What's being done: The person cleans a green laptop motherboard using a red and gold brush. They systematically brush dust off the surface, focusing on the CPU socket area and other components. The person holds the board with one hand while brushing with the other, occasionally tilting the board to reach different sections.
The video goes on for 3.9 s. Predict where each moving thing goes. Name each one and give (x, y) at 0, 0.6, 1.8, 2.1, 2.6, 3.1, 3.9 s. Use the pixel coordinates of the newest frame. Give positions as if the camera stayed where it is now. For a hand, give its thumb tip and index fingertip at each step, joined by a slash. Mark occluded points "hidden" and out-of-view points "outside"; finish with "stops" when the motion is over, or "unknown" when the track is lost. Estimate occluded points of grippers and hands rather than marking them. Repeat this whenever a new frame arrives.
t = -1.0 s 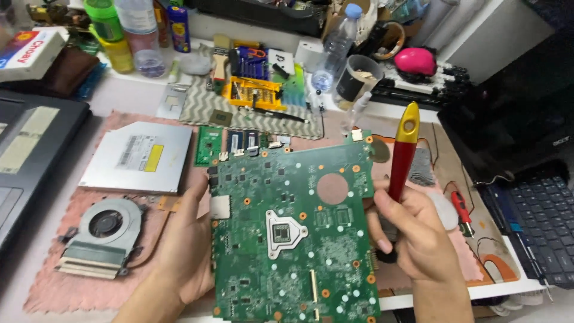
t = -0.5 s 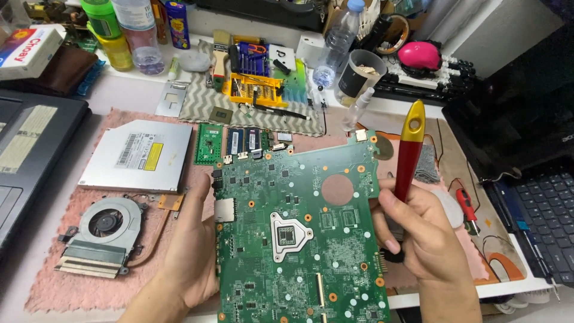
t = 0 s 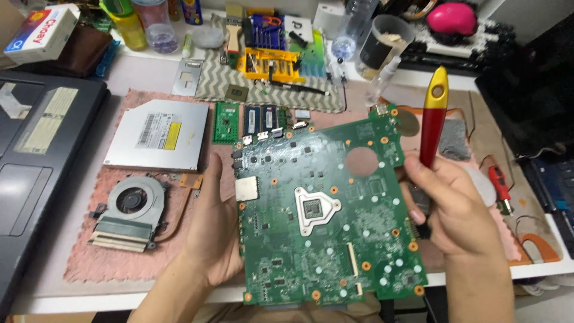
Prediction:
green laptop motherboard: (325, 210) (322, 205) (321, 198) (317, 193) (324, 195) (330, 198) (328, 190)
red and gold brush: (430, 142) (417, 140) (413, 139) (409, 146) (436, 151) (440, 147) (435, 145)
left hand: (217, 154)/(293, 163) (210, 156)/(282, 157) (211, 154)/(284, 150) (241, 169)/(271, 172) (266, 188)/(282, 172) (259, 175)/(281, 177) (258, 194)/(269, 169)
right hand: (408, 162)/(394, 178) (400, 160)/(391, 169) (399, 156)/(392, 171) (384, 173)/(379, 160) (395, 176)/(403, 180) (400, 174)/(400, 153) (399, 168)/(413, 185)

